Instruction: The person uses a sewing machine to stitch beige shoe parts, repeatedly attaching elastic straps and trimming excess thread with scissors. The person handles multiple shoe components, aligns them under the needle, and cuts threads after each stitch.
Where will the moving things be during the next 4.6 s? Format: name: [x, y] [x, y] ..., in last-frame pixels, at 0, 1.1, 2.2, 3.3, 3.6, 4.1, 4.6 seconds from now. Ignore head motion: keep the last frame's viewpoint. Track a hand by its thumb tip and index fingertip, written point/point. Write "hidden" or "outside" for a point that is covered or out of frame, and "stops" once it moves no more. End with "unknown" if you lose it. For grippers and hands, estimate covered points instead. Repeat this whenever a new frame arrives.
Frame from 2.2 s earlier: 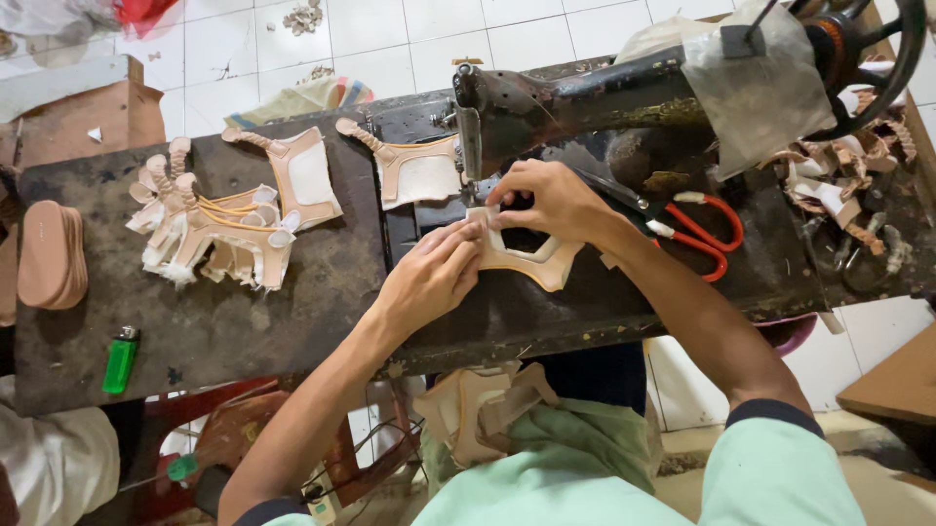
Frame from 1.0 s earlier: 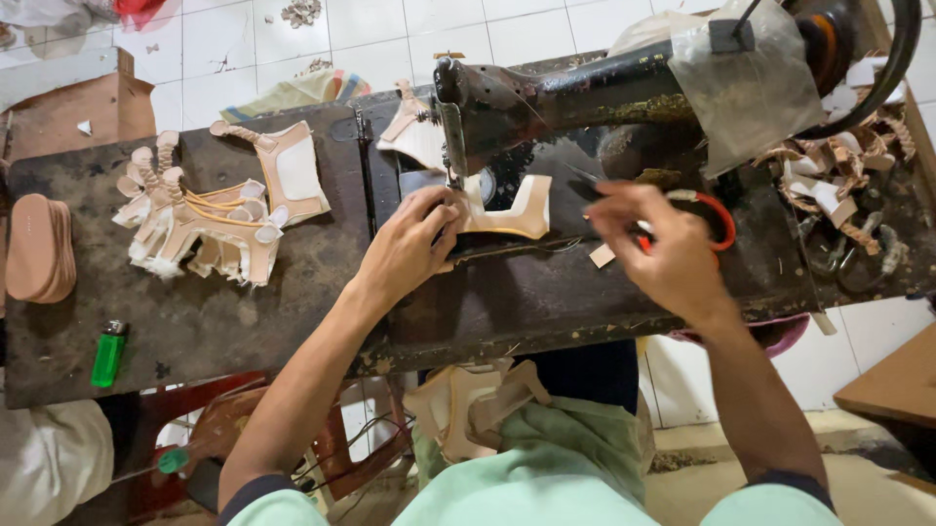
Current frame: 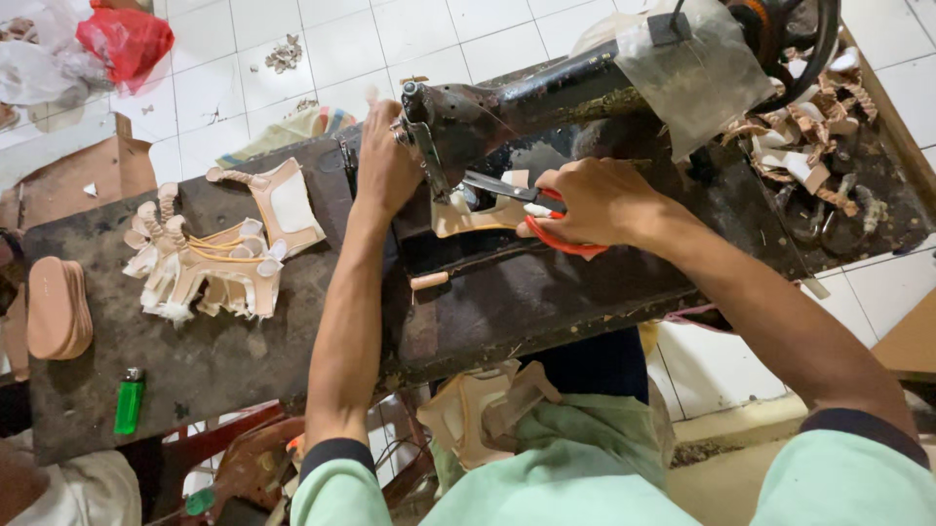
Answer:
red-handled scissors: [541, 205] [594, 187] [606, 193] stops
beige shoe upper with braided strap: [402, 131] [206, 319] hidden hidden hidden hidden hidden
small pale strip: [816, 288] [816, 288] [816, 288] [815, 295] [810, 328] [810, 313] hidden
left hand: [424, 139]/[418, 125] [246, 277]/[233, 238] [433, 252]/[437, 239] [431, 256]/[434, 244] [581, 287]/[594, 276] [791, 309]/[791, 283] [753, 327]/[758, 327]
right hand: [526, 233]/[552, 197] [597, 196]/[607, 162] [833, 285]/[815, 282] [798, 287]/[778, 279] [797, 312]/[787, 315] [838, 362]/[809, 360] [828, 340]/[805, 339]

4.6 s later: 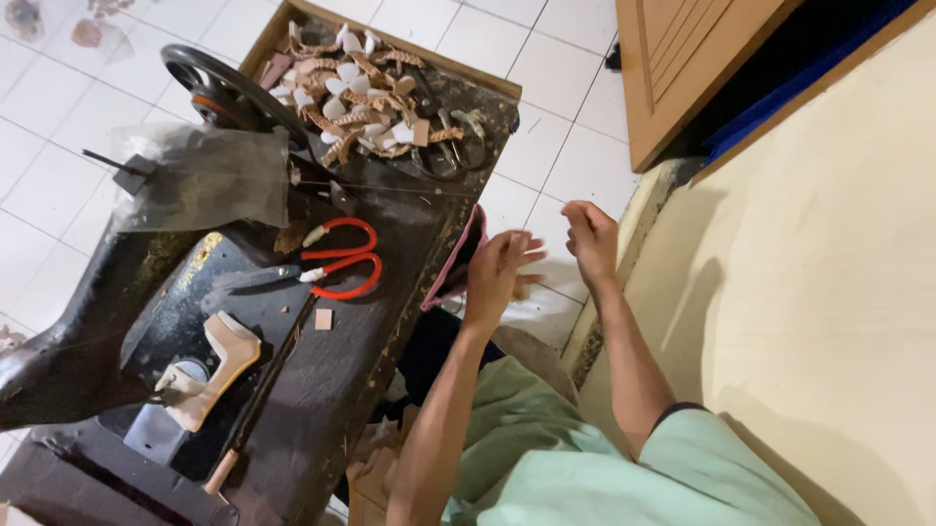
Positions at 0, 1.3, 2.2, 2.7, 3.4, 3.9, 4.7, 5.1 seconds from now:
small pale strip: hidden [518, 207] [495, 241] [511, 241] hidden hidden [394, 384] hidden
left hand: [523, 237]/[530, 231] [518, 217]/[513, 202] [480, 236]/[501, 236] [489, 229]/[505, 221] [497, 312]/[493, 297] [470, 325]/[470, 310] [380, 384]/[386, 365] [304, 411]/[299, 398]
right hand: [571, 201]/[561, 211] [590, 178]/[582, 210] [514, 233]/[514, 226] [544, 244]/[543, 242] [520, 256]/[524, 252] [523, 279]/[542, 261] [497, 230]/[498, 218] [513, 195]/[524, 180]

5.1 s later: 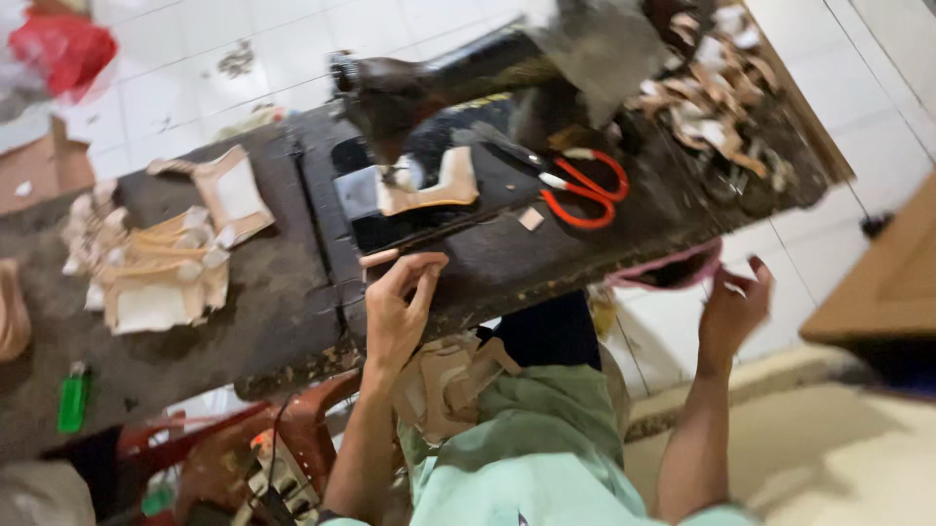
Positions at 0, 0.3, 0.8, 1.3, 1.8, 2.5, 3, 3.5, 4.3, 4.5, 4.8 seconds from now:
beige U-shaped shoe upper: [433, 190] [446, 186] [433, 169] [439, 164] [440, 193] [444, 200] [441, 199] [431, 207] [412, 195] stops
left hand: [435, 268]/[437, 256] [417, 219]/[415, 198] [425, 208]/[418, 177] [441, 196]/[430, 166] [451, 216]/[449, 197] [452, 234]/[449, 203] [444, 233]/[441, 209] [422, 240]/[424, 219] [401, 226]/[401, 205] [416, 244]/[417, 221] [422, 246]/[420, 226]
right hand: [718, 254]/[741, 250] [543, 202]/[543, 183] [446, 196]/[442, 175] [445, 189]/[442, 171] [454, 152]/[458, 141] [450, 162]/[449, 164] [442, 168]/[446, 172] [437, 168]/[441, 171] [452, 224]/[435, 216] [452, 235]/[448, 228] [457, 240]/[456, 228]

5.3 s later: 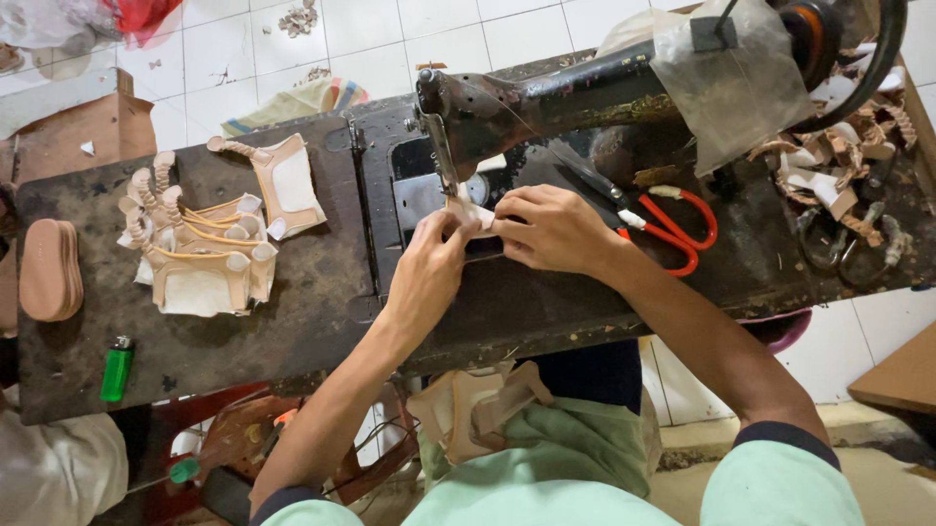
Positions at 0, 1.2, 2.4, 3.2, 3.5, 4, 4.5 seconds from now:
beige U-shaped shoe upper: [475, 207] [481, 186] [453, 197] [425, 207] [418, 204] [415, 171] [409, 164]
black sewing machine handwheel: [837, 47] [837, 47] [837, 47] [837, 47] [837, 47] [850, 84] [819, 47]
left hand: [458, 250]/[474, 221] [464, 226]/[458, 208] [442, 204]/[436, 180] [464, 227]/[447, 221] [459, 216]/[432, 196] [445, 202]/[424, 186] [388, 161]/[369, 142]
right hand: [506, 245]/[502, 230] [495, 251]/[479, 232] [481, 168]/[479, 177] [491, 170]/[484, 175] [486, 172]/[490, 167] [779, 79]/[780, 75] outside/[852, 3]

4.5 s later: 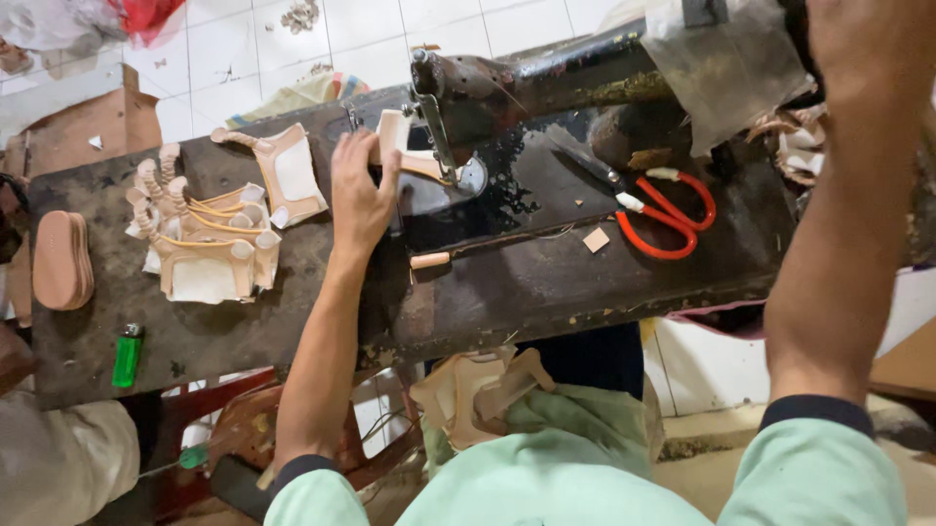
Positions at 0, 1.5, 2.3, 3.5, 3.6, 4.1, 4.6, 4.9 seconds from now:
red-handled scissors: [630, 193] [630, 193] [630, 193] [630, 193] [630, 193] [628, 200] [612, 299] [625, 288]
beige U-shaped shoe upper: [409, 153] [401, 196] stops
beige braided strap: hidden hidden [769, 80] [643, 243] [601, 220] [519, 224] [510, 233] [520, 223]
left hand: [389, 151]/[370, 133] [502, 243]/[509, 231] [514, 245]/[518, 235] [605, 255]/[623, 232] [587, 244]/[594, 213] [525, 239]/[525, 227] [523, 248]/[519, 232] [524, 239]/[522, 219]
right hand: outside outside [763, 91]/[766, 77] [646, 269]/[656, 275] [638, 244]/[641, 235] [637, 225]/[653, 175] [586, 323]/[613, 274] [594, 300]/[622, 272]

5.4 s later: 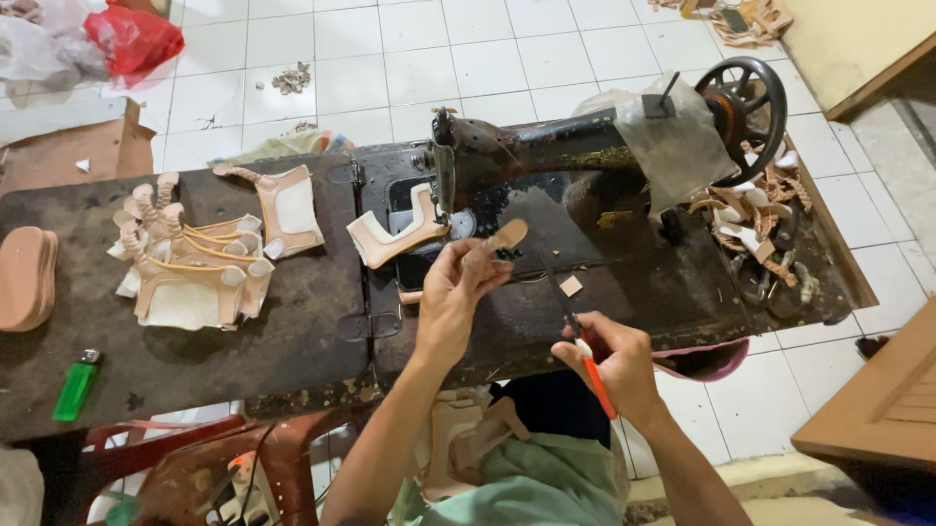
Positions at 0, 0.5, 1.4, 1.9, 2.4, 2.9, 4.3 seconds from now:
red-handled scissors: [582, 348] [575, 353] [587, 357] [588, 244] stops
beige U-shaped shoe upper: [398, 237] [398, 237] [398, 237] [398, 237] [398, 237] [396, 229] [423, 225]
beige braided strap: [496, 243] [496, 235] [505, 236] [535, 302] [532, 311] [534, 301] [534, 301]
small white fastener tab: hidden hidden hidden [549, 263] [590, 255] [547, 251] [454, 237]
left hand: [475, 252]/[487, 246] [496, 264]/[504, 248] [509, 262]/[513, 245] [520, 303]/[542, 272] [519, 309]/[535, 300] [439, 252]/[431, 238] [441, 272]/[447, 243]
right hand: [555, 345]/[572, 332] [551, 353]/[560, 346] [554, 343]/[571, 336] [560, 285]/[566, 263] [597, 241]/[606, 238] [560, 252]/[553, 234] [463, 254]/[462, 228]

